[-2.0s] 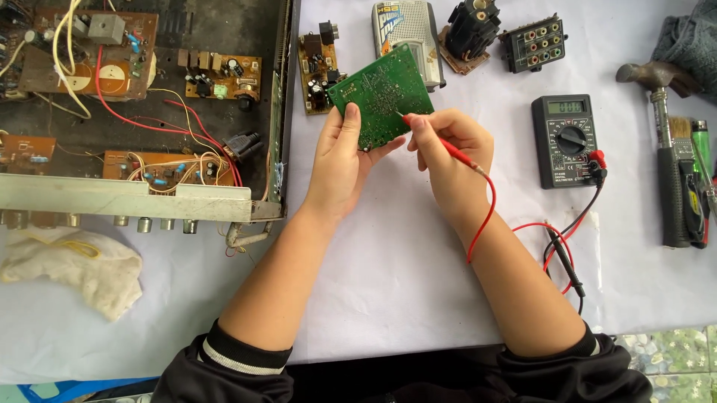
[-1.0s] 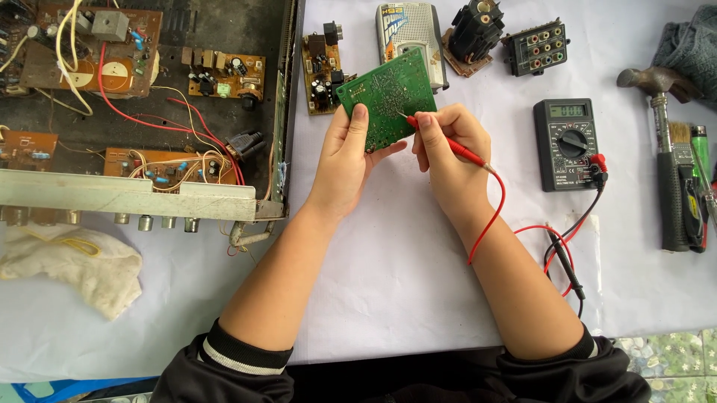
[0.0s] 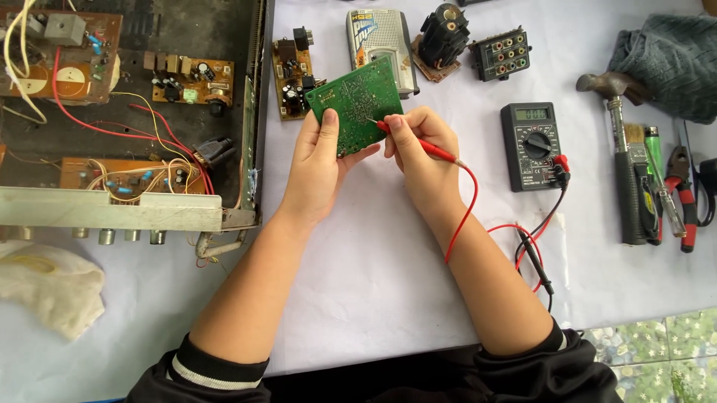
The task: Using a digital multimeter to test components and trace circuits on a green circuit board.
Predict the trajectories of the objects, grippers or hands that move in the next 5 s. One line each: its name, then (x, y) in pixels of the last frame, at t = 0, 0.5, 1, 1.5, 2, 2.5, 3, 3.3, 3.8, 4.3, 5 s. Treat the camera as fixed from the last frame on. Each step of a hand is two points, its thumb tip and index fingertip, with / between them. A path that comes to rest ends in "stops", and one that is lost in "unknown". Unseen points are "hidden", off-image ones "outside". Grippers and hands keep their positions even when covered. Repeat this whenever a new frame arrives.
red multimeter probe: (421, 143) (423, 142) (421, 141) (409, 143) (408, 145) (405, 136) (407, 141) (408, 140) (402, 144) stops
right hand: (395, 116)/(388, 129) (394, 117)/(387, 129) (392, 118)/(388, 134) (388, 119)/(384, 134) (383, 122)/(378, 126) (385, 120)/(386, 130) (385, 120)/(386, 137) (383, 120)/(384, 137) (380, 124)/(383, 136) stops

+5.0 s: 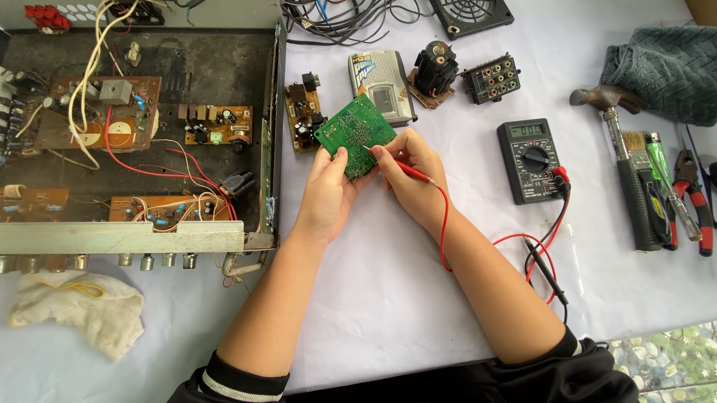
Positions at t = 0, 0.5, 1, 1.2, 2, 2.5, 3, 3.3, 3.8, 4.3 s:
green circuit board: (355, 135) (347, 132) (346, 129) (348, 128) (347, 127) (348, 125) (364, 129) (354, 126) (344, 125) (351, 129)
red multimeter probe: (402, 166) (405, 189) (385, 201) (386, 200) (389, 196) (392, 193) (394, 193) (394, 193) (387, 199) (392, 194)
left hand: (342, 146)/(349, 130) (330, 146)/(332, 127) (336, 147)/(333, 119) (333, 148)/(332, 122) (333, 150)/(333, 124) (335, 150)/(330, 121) (350, 153)/(346, 123) (340, 150)/(334, 123) (333, 147)/(330, 122) (336, 147)/(329, 120)
right hand: (381, 151)/(384, 156) (371, 163)/(367, 164) (361, 174)/(354, 179) (364, 171)/(360, 173) (366, 170)/(367, 170) (366, 167)/(362, 167) (366, 165)/(365, 169) (365, 165)/(366, 169) (361, 173)/(363, 178) (355, 171)/(360, 177)

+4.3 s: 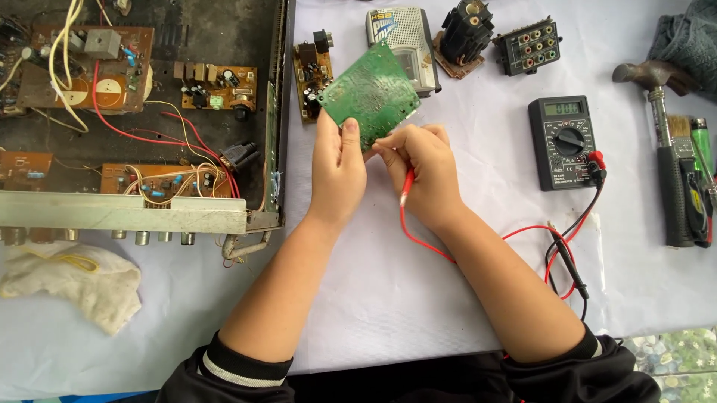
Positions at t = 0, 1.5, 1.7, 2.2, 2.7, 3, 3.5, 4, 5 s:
green circuit board: (369, 97) (379, 93) (379, 91) (379, 90) (387, 94) (384, 93) (371, 90) (370, 96) (362, 102)
red multimeter probe: (411, 174) (402, 180) (407, 175) (409, 176) (409, 184) (407, 188) (410, 187) (436, 151) (445, 132)
left hand: (351, 118)/(344, 86) (361, 123)/(359, 86) (361, 122)/(359, 85) (358, 122)/(360, 87) (363, 125)/(366, 91) (363, 128)/(364, 92) (351, 117)/(347, 84) (350, 117)/(353, 95) (342, 110)/(348, 97)
right hand: (371, 147)/(376, 153) (380, 154)/(378, 170) (382, 153)/(379, 168) (380, 158)/(381, 170) (381, 157)/(382, 167) (388, 160)/(393, 175) (379, 190)/(397, 175) (412, 141)/(418, 138) (432, 121)/(414, 121)

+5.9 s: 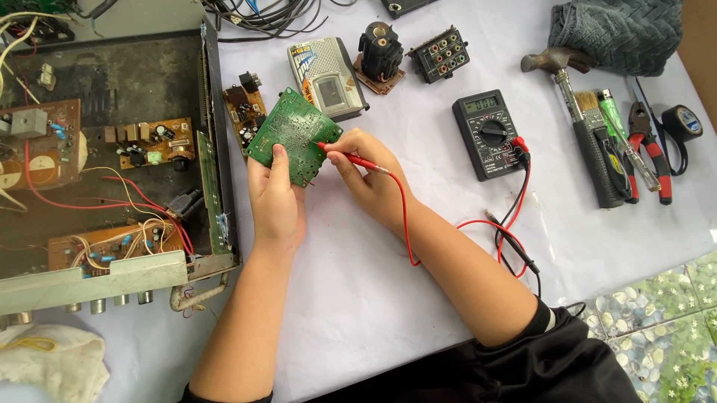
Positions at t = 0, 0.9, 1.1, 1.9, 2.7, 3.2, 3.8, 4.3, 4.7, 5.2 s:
green circuit board: (294, 135) (293, 138) (292, 139) (299, 139) (302, 150) stops
red multimeter probe: (350, 157) (354, 155) (354, 155) (350, 159) (368, 151) (366, 134) (371, 138) (365, 138) stops
left hand: (278, 143)/(277, 124) (276, 145)/(278, 129) (275, 145)/(278, 129) (287, 148)/(287, 132) (303, 149)/(295, 137) (305, 147)/(293, 137) (270, 142)/(288, 155) (277, 148)/(291, 136) stops
right hand: (331, 152)/(327, 151) (333, 150)/(329, 149) (333, 150)/(329, 150) (333, 152)/(328, 153) (357, 127)/(360, 143) (347, 127)/(358, 136) (351, 125)/(361, 140) (342, 128)/(357, 142) stops

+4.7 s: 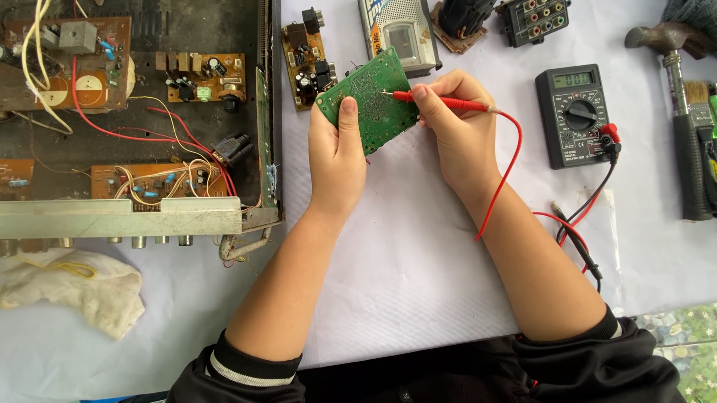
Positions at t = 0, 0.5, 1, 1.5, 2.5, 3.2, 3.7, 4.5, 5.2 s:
red multimeter probe: (441, 101) (441, 103) (440, 101) (440, 102) (441, 102) (439, 104) (444, 108) (431, 116) (431, 117)
left hand: (346, 101)/(355, 89) (343, 99)/(356, 90) (314, 102)/(319, 93) (312, 104)/(318, 94) (314, 98)/(346, 78) (337, 100)/(345, 82) (358, 103)/(365, 99) (351, 96)/(369, 107) (342, 90)/(359, 111)
right hand: (416, 86)/(429, 105) (416, 86)/(429, 105) (415, 86)/(428, 106) (414, 87)/(427, 107) (415, 85)/(428, 107) (412, 87)/(419, 101) (424, 87)/(433, 109) (408, 98)/(419, 116) (405, 98)/(418, 113)

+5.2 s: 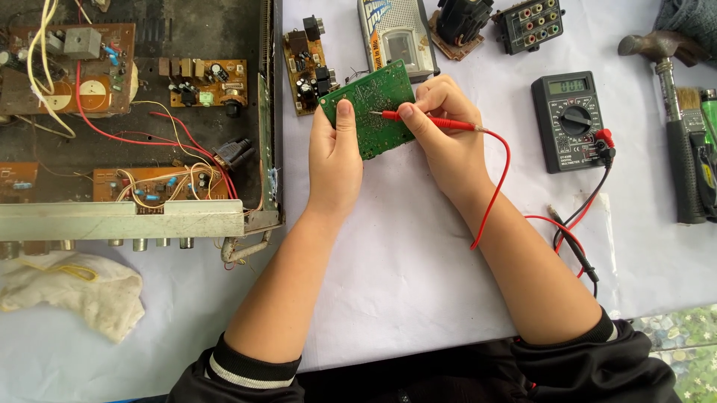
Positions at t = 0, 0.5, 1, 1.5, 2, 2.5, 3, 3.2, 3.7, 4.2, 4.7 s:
green circuit board: (370, 111) (370, 109) (370, 107) (370, 109) (371, 109) (369, 109) (369, 107) (371, 109) (361, 101) (354, 102) (366, 101)
red multimeter probe: (429, 121) (428, 119) (430, 119) (445, 126) (444, 121) (445, 115) (444, 113) (446, 117) (459, 120) (452, 114) (457, 126)
left hand: (342, 95)/(359, 115) (346, 102)/(361, 127) (349, 101)/(363, 126) (342, 105)/(358, 133) (343, 96)/(356, 127) (372, 102)/(366, 109) (381, 108)/(367, 99) (373, 104)/(369, 100) (351, 100)/(353, 100) (341, 102)/(342, 99) (361, 102)/(355, 96)
right hand: (403, 103)/(416, 117) (404, 103)/(417, 117) (406, 101)/(419, 119) (431, 91)/(429, 125) (427, 87)/(429, 121) (423, 86)/(425, 117) (423, 86)/(428, 108) (427, 91)/(433, 113) (451, 86)/(444, 115) (442, 84)/(440, 116) (448, 91)/(447, 122)

